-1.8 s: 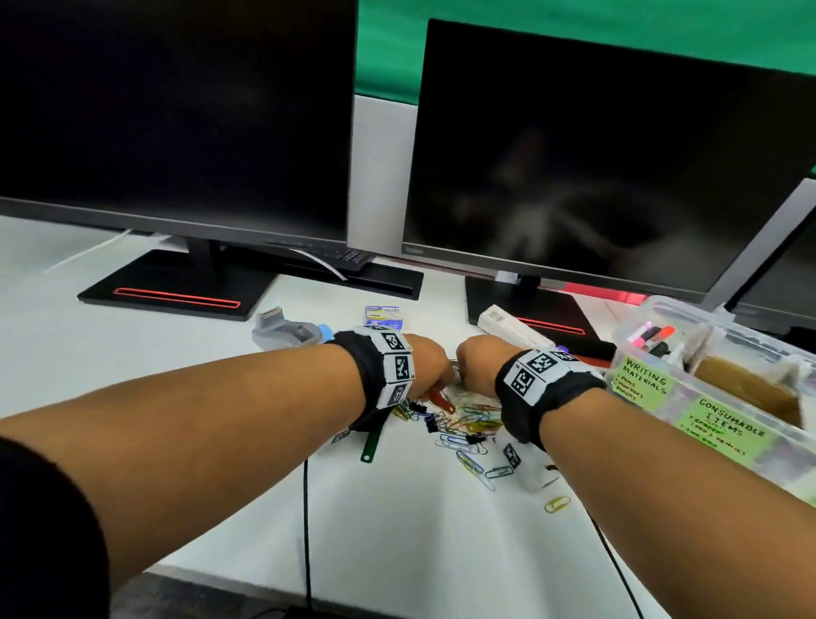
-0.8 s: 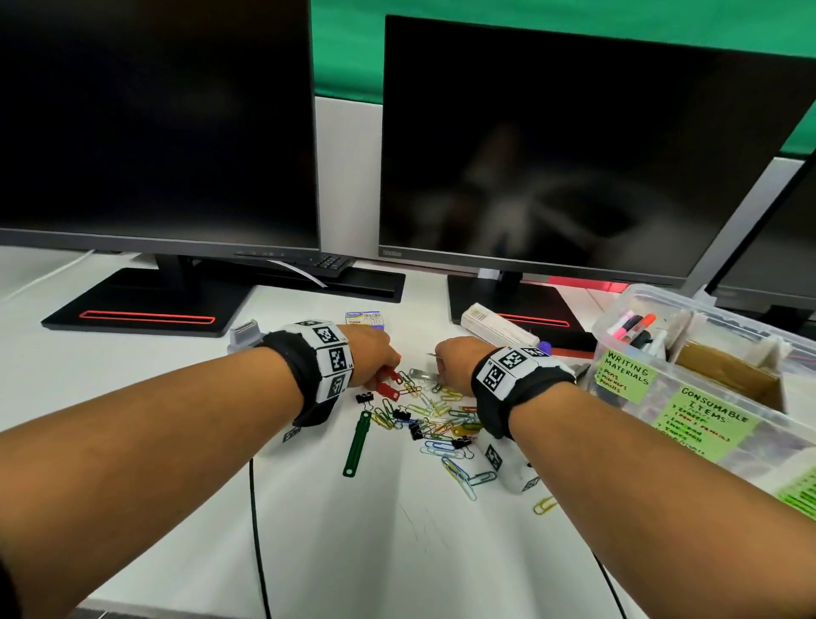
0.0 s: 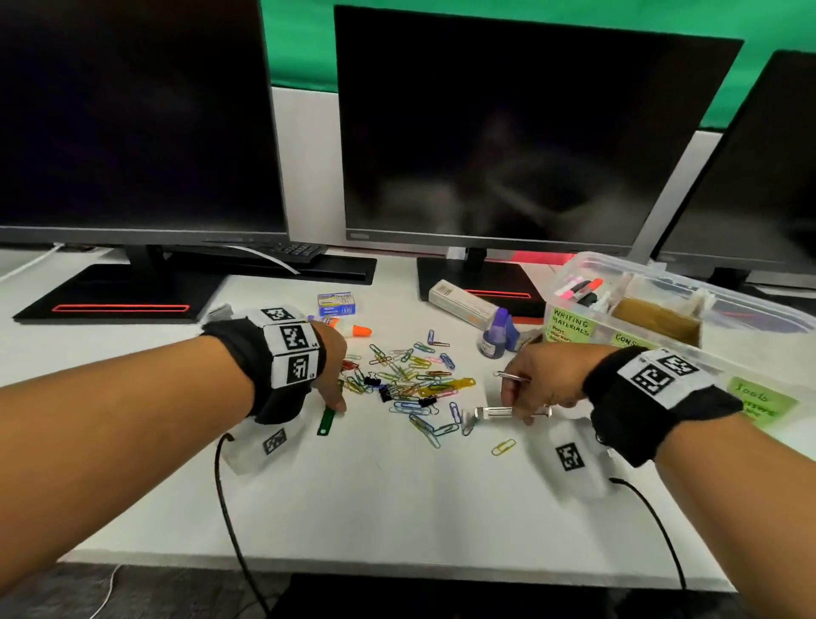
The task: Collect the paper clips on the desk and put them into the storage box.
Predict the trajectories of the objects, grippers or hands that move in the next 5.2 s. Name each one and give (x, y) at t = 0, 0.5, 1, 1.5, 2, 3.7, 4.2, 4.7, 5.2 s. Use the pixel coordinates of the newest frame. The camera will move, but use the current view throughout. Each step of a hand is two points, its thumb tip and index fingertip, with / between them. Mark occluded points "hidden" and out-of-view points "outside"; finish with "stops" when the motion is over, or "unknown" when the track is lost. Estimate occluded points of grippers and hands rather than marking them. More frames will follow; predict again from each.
red paper fastener: (348, 365) (361, 365) (350, 330) (338, 292) (369, 294) hidden hidden hidden hidden
green paper fastener: (328, 417) (349, 391) (339, 357) (329, 321) (369, 311) hidden hidden hidden hidden
silver metal paper fasteners: (500, 412) (474, 401) (490, 396) (455, 358) hidden hidden hidden hidden hidden
yellow paper fastener: (453, 384) (453, 384) (453, 384) (439, 385) (465, 350) hidden hidden hidden hidden
left hand: (352, 404)/(315, 379) (345, 393)/(331, 370) (369, 359)/(361, 356) (340, 306)/(326, 321) (365, 315)/(382, 320) (625, 293)/(620, 278) (524, 248)/(528, 235) (370, 370)/(357, 336) (409, 415)/(391, 393)
right hand: (520, 416)/(512, 415) (494, 403)/(484, 395) (514, 401)/(507, 392) (453, 388)/(457, 370) (478, 358)/(487, 373) (687, 287)/(685, 282) (621, 230)/(618, 239) (490, 390)/(496, 376) (438, 389)/(443, 391)

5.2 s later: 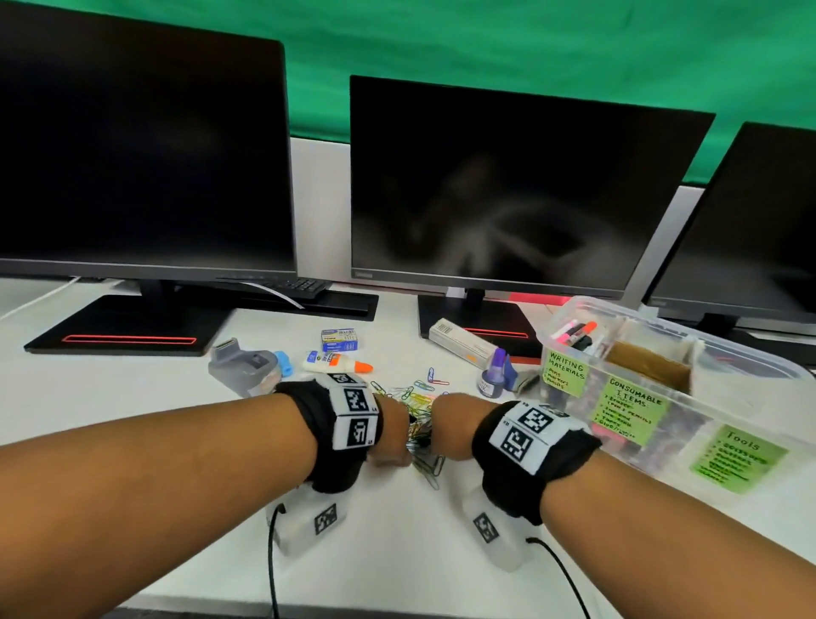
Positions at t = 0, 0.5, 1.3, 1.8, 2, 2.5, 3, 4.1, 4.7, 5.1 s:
pile of colored paper clips: (420, 422) (419, 426) (424, 445) (430, 426) (434, 417) (469, 364) (479, 398) (686, 294) (688, 303) hidden
left hand: (409, 456)/(392, 432) (406, 412)/(373, 402) (397, 473)/(383, 405) (421, 443)/(418, 416) (423, 424)/(421, 410) (455, 374)/(458, 370) (466, 394)/(466, 400) (660, 300)/(652, 302) (670, 312)/(661, 309) (578, 305)/(581, 307)
right hand: (439, 429)/(443, 431) (434, 404)/(429, 384) (448, 491)/(443, 413) (434, 449)/(432, 428) (440, 438)/(437, 431) (474, 385)/(469, 383) (482, 416)/(479, 416) (672, 320)/(664, 318) (680, 332)/(670, 332) (640, 314)/(639, 317)

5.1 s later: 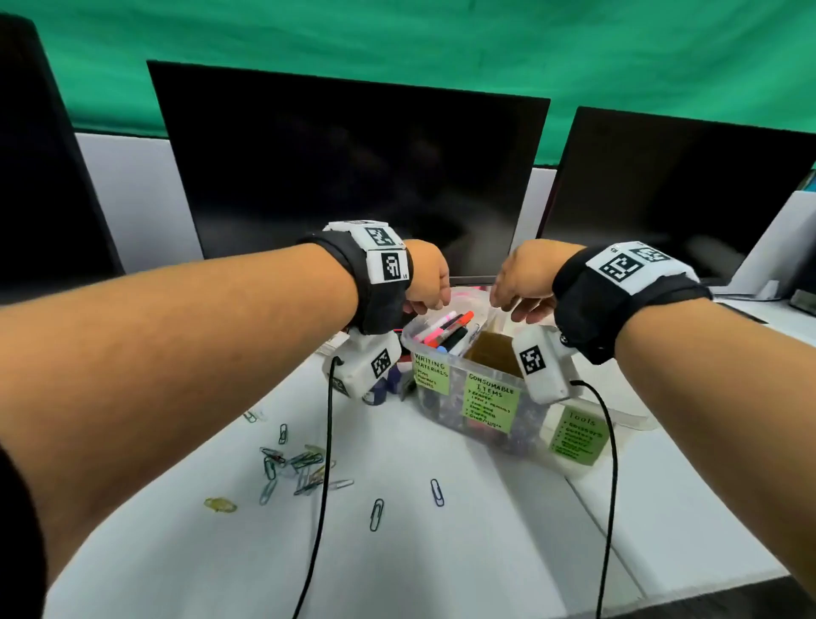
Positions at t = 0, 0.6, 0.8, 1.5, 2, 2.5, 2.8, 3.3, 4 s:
small bunch of paper clips: (297, 467) (297, 467) (297, 467) (281, 449) (280, 454) (292, 457) (282, 458) (276, 460) (286, 451)
left hand: (438, 299)/(444, 300) (216, 503)/(237, 454) (214, 510)/(228, 466) (256, 469)/(241, 409) (265, 475)/(244, 436) (282, 481)/(281, 437) (269, 490)/(254, 450) (286, 489)/(249, 449) (276, 477)/(270, 442)
right hand: (493, 303)/(496, 305) (388, 528)/(423, 484) (383, 546)/(414, 488) (286, 444)/(313, 411) (294, 438)/(279, 432) (311, 473)/(318, 444) (307, 468)/(313, 461) (291, 459)/(273, 448) (281, 489)/(302, 466)

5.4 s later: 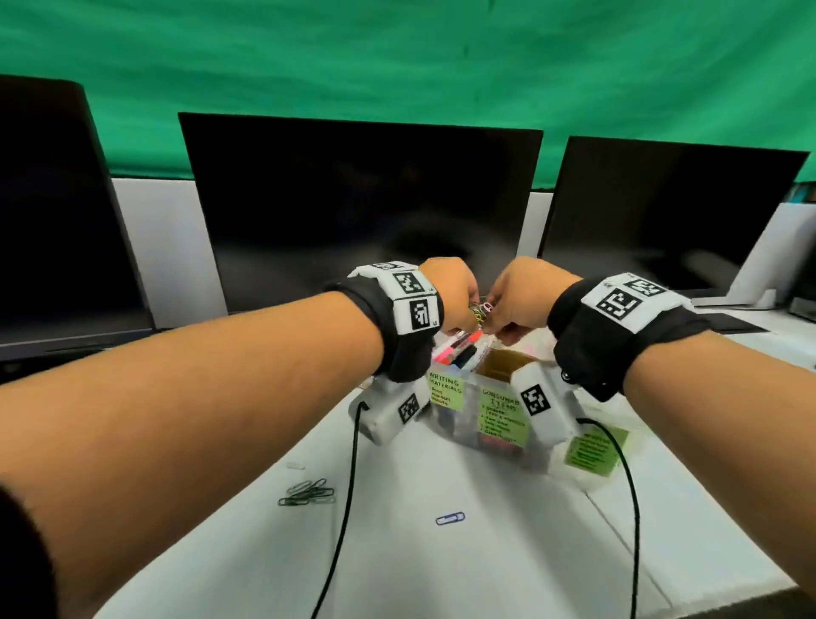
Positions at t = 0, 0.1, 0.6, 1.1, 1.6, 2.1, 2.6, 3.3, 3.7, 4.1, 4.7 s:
small bunch of paper clips: (482, 311) (504, 307) (532, 310) hidden hidden hidden hidden hidden hidden hidden hidden
few green paper clips: (307, 493) (307, 493) (307, 493) (307, 493) (307, 493) (307, 493) (328, 484) (319, 485) (356, 450) (398, 371) (528, 311)
blue paper clip: (450, 518) (450, 518) (450, 518) (450, 518) (450, 518) (383, 504) hidden hidden hidden hidden hidden
left hand: (474, 317)/(470, 314) (501, 314)/(492, 306) (531, 324)/(515, 317) (483, 307)/(483, 307) (314, 478)/(327, 430) (300, 499)/(293, 464) (314, 494)/(306, 460) (315, 489)/(310, 486) (318, 463)/(321, 449) (331, 483)/(332, 459) (343, 474)/(344, 462)
right hand: (487, 331)/(491, 329) (507, 327)/(511, 324) (531, 336)/(537, 338) (528, 320)/(528, 322) (406, 499)/(401, 483) (392, 515)/(394, 506) (334, 512)/(337, 459) (334, 490)/(341, 476) (366, 451)/(373, 444) (416, 383)/(418, 391) (540, 326)/(553, 318)

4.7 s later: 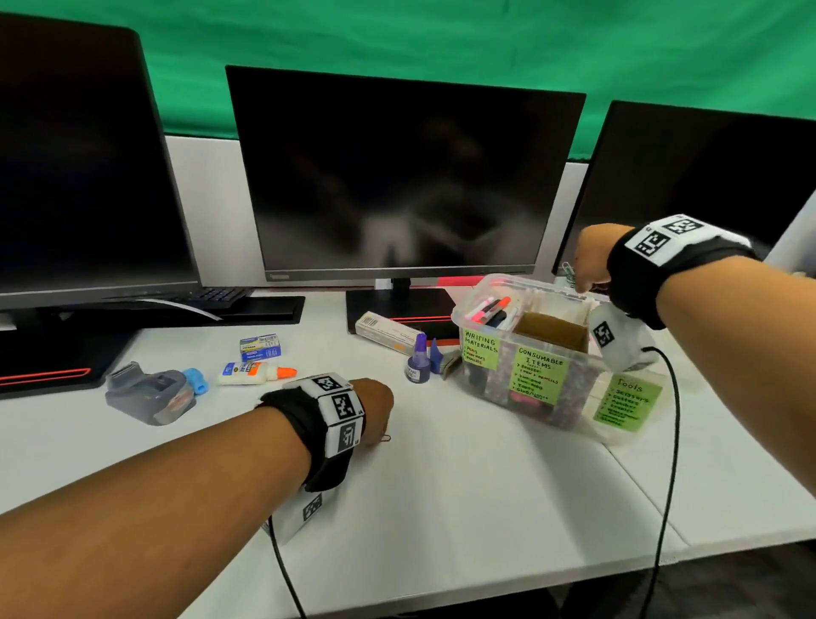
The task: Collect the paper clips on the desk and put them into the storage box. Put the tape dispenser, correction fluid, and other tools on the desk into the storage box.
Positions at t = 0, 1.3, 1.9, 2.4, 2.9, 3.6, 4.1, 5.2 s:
clear plastic storage box: (558, 357) (582, 367) (558, 356) (577, 366) (579, 353) stops
gray tape dispenser: (149, 394) (149, 394) (149, 394) (149, 394) (149, 394) (144, 401) (183, 409) (650, 295)
left hand: (383, 421)/(382, 411) (555, 308)/(552, 309) (454, 296)/(473, 290) (419, 353)/(429, 331) (358, 347)/(360, 343) (151, 408)/(166, 384) (232, 425)/(230, 403) (540, 362)/(555, 339)
right hand: (577, 291)/(590, 284) (596, 369)/(588, 365) (598, 369)/(597, 366) (540, 329)/(554, 331) (411, 359)/(415, 336) (363, 384)/(354, 356) (344, 382)/(352, 353) (660, 261)/(660, 264)

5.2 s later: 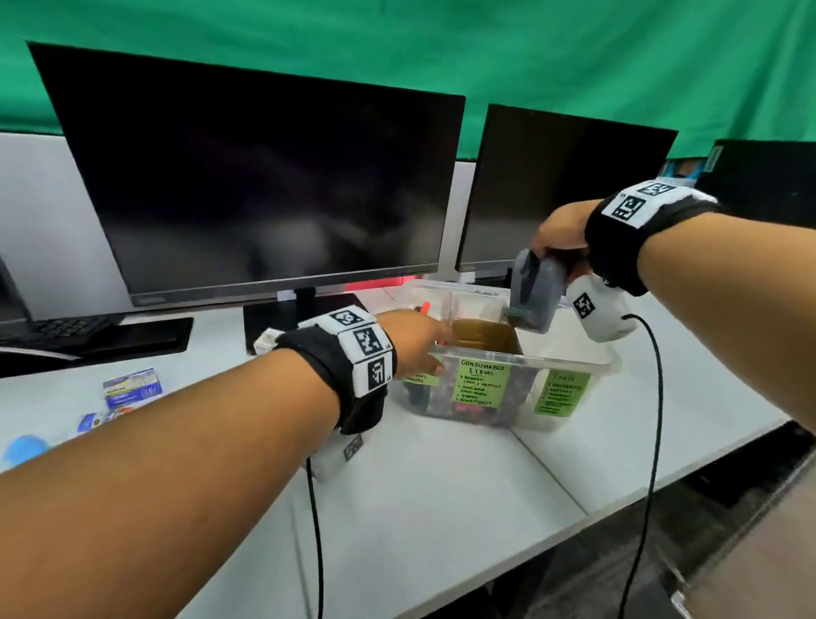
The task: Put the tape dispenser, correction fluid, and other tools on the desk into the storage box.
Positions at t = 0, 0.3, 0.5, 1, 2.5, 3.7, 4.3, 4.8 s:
gray tape dispenser: (535, 291) (546, 309) (531, 338) hidden hidden hidden hidden hidden
small blue plastic item: (25, 451) (25, 451) hidden hidden (55, 448) (179, 395) (245, 444) (237, 450)
white glue bottle with orange cap: (105, 419) (105, 419) (105, 419) (105, 419) (105, 419) (186, 402) (196, 381) hidden
long white carton: (270, 341) (270, 341) (270, 341) (270, 341) (270, 341) (288, 360) (327, 327) (516, 294)
left hand: (446, 365)/(459, 339) (448, 354)/(462, 344) (451, 353)/(462, 344) (452, 352)/(463, 342) (47, 465)/(63, 424) (184, 402)/(178, 390) (252, 449)/(245, 425) (344, 338)/(333, 326)
right hand: (543, 256)/(543, 260) (545, 281)/(541, 278) (545, 317)/(553, 324) (528, 357)/(531, 345) (258, 405)/(270, 390) (304, 373)/(314, 350) (341, 339)/(346, 323) (525, 269)/(539, 277)

